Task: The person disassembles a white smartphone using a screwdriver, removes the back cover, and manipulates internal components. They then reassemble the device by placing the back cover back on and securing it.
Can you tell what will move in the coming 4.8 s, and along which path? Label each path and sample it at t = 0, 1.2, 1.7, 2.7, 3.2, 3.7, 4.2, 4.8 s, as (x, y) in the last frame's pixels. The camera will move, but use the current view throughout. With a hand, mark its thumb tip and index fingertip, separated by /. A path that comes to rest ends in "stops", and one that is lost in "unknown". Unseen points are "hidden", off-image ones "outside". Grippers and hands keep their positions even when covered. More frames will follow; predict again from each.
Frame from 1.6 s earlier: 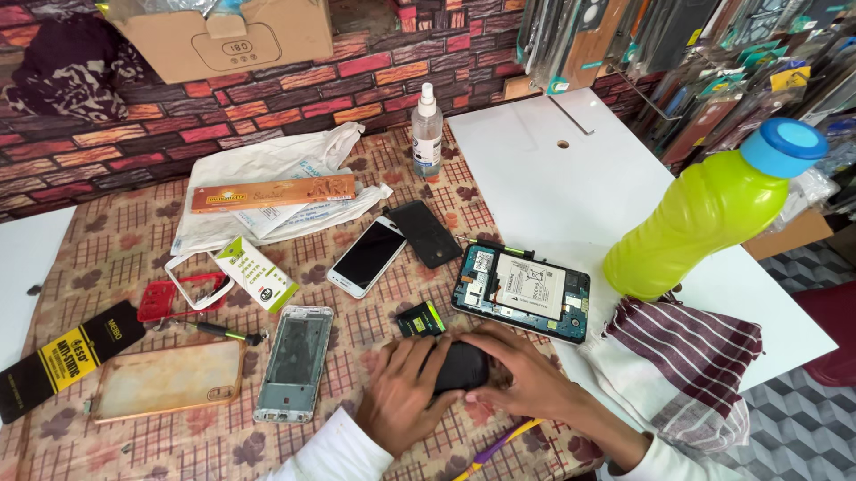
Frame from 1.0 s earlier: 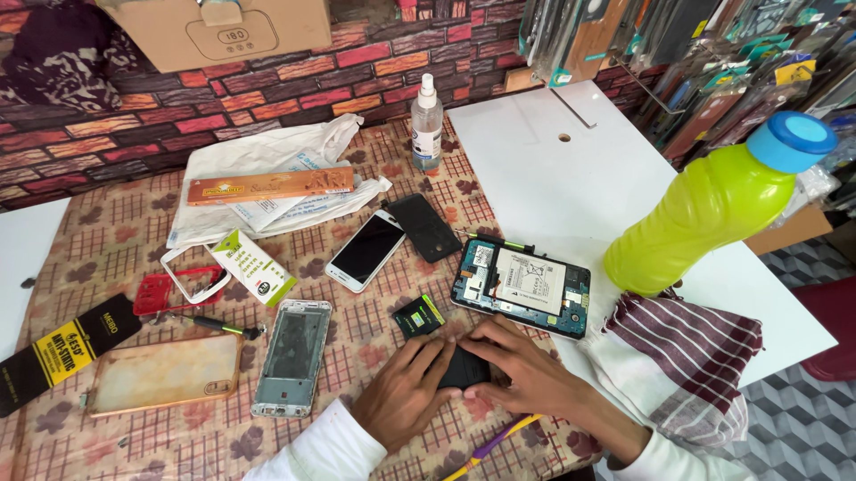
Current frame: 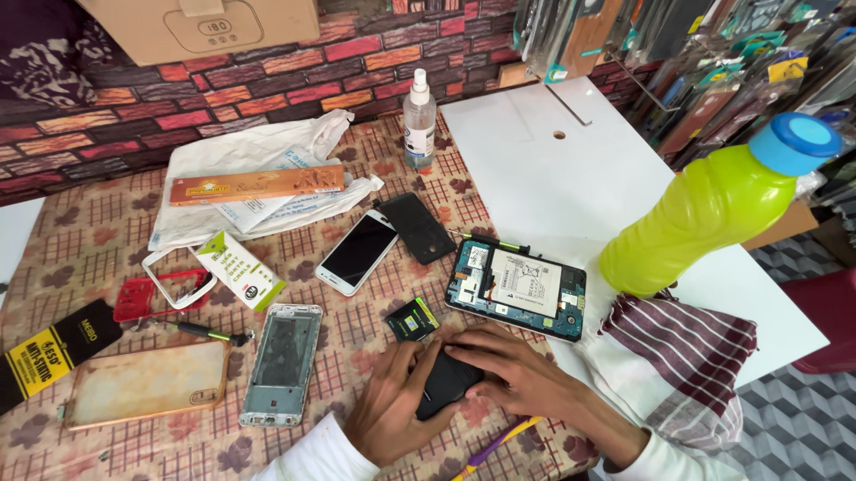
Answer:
small black phone: (445, 381) (396, 279) stops
white smartphone: (357, 251) (364, 243) (371, 251) (405, 368) (438, 379) (462, 381) (451, 387) (447, 387)
left hand: (453, 410)/(434, 338) (379, 263)/(355, 230) (375, 254)/(361, 229) (386, 334)/(423, 312) (438, 363)/(441, 326) (435, 378)/(431, 361) (460, 439)/(458, 354) (348, 330)/(339, 324)
right hand: (472, 396)/(450, 351) (464, 378)/(455, 335) (466, 375)/(456, 335) outside/(463, 433) (477, 404)/(465, 376) (500, 363)/(491, 352) (481, 362)/(474, 343) (477, 373)/(466, 351)

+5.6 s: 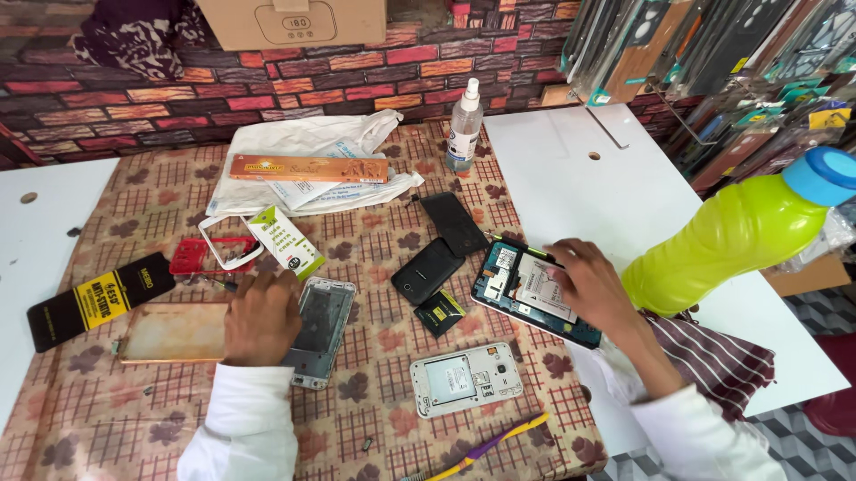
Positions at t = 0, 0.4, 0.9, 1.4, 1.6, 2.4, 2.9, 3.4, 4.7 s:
black and green screwdriver: (531, 251) (538, 244) (555, 361) (563, 377) (556, 378) (565, 370) (554, 374) (552, 374) (544, 365)
left hand: (291, 300)/(293, 289) (389, 324)/(389, 310) (454, 424)/(463, 354) stops
right hand: (556, 273)/(547, 251) (550, 249)/(549, 243) (563, 365)/(567, 353) (567, 379)/(588, 349) (547, 391)/(569, 352) (553, 384)/(593, 344) (543, 389)/(573, 353) (536, 396)/(574, 357) (528, 393)/(561, 346)

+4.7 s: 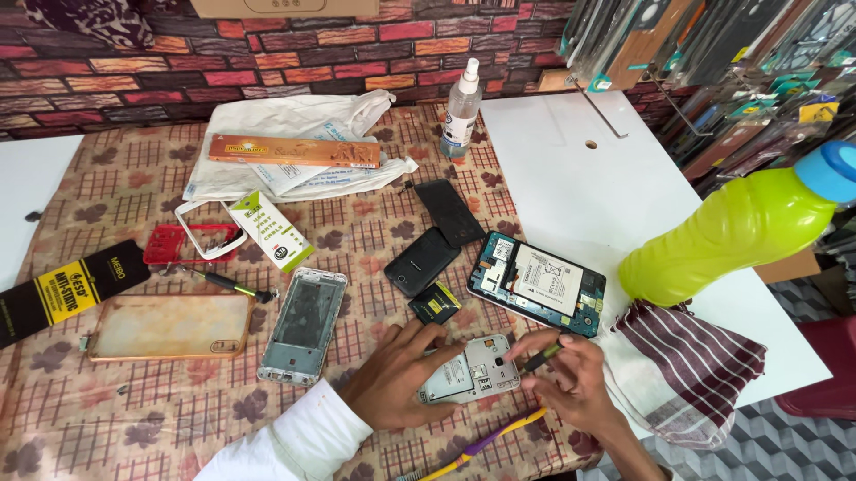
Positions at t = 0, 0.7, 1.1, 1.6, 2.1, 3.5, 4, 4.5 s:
silver-grey phone frame: (304, 325) (304, 325) (304, 325) (304, 325) (302, 326) (360, 357) stops
left hand: (450, 416)/(458, 346) (451, 418)/(459, 347) (451, 419)/(458, 348) (452, 417)/(459, 348) (352, 313)/(340, 285) (465, 414)/(475, 380) stops

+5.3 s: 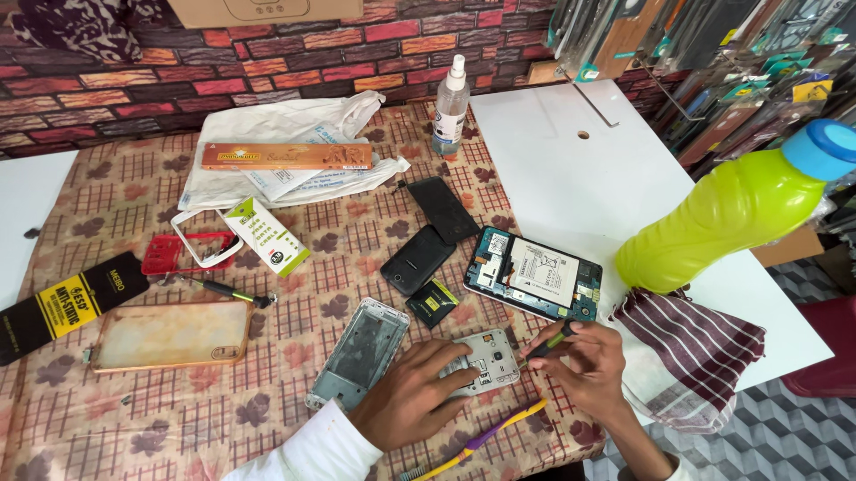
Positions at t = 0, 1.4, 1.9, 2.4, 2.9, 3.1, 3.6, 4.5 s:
black and green screwdriver: (548, 343) (488, 310) (539, 311) (520, 313) (519, 314) (516, 315) (521, 309) (530, 313)
left hand: (463, 409)/(474, 374) (419, 354)/(427, 348) (346, 340)/(359, 328) (358, 337)/(362, 331) (416, 361)/(412, 328) (448, 405)/(447, 359) stops
right hand: (538, 360)/(573, 322) (475, 328)/(522, 283) (528, 325)/(568, 289) (519, 329)/(534, 297) (513, 329)/(530, 299) (506, 334)/(531, 298) (511, 324)/(532, 290) (522, 327)/(550, 299)

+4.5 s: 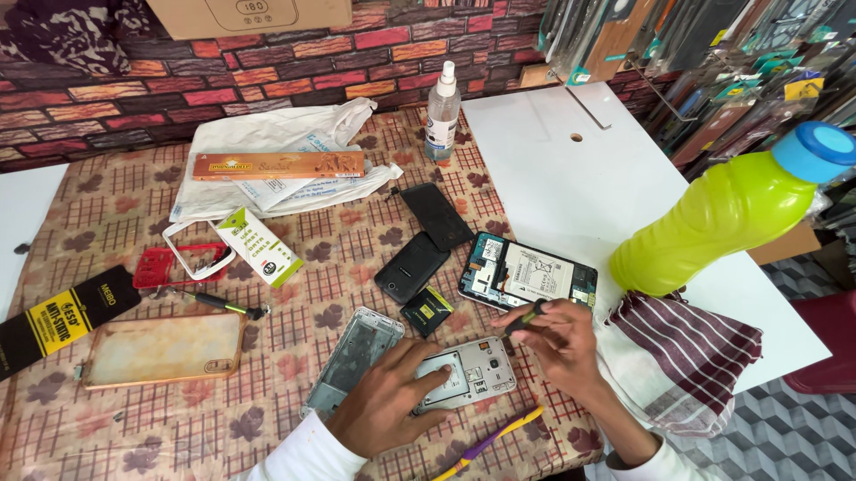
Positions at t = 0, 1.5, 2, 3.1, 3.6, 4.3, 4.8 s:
black and green screwdriver: (524, 319) (495, 380) (494, 381) (476, 379) (477, 379) (481, 366) (479, 378)
right hand: (517, 334)/(544, 305) (493, 393)/(514, 364) (494, 393)/(512, 367) (467, 399)/(483, 365) (471, 396)/(480, 363) (472, 389)/(487, 350) (480, 404)/(495, 362)

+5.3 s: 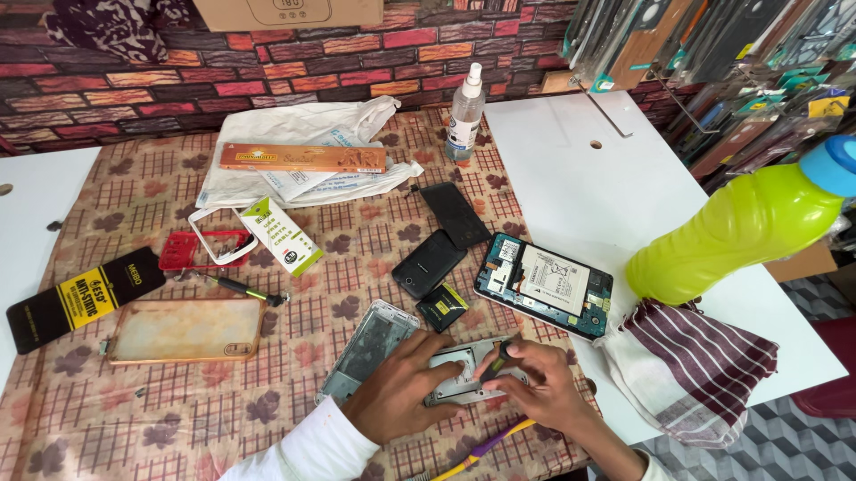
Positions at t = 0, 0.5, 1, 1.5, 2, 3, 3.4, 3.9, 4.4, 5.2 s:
black and green screwdriver: (495, 365) (495, 369) (499, 366) (500, 361) (514, 355) (514, 355) (504, 363) (502, 364) (511, 364) (516, 362)
left hand: (456, 419)/(460, 371) (456, 418)/(460, 369) (455, 419)/(460, 371) (456, 420)/(459, 371) (470, 408)/(470, 392) (465, 407)/(458, 385) (453, 417)/(465, 349) (447, 415)/(463, 353) (456, 413)/(466, 356) (472, 400)/(472, 392)
right hand: (492, 390)/(508, 344) (492, 395)/(511, 353) (484, 387)/(505, 341) (497, 381)/(518, 344) (509, 371)/(541, 337) (507, 374)/(538, 339) (498, 381)/(524, 346) (498, 382)/(523, 349) (506, 380)/(537, 348) (510, 377)/(544, 345)

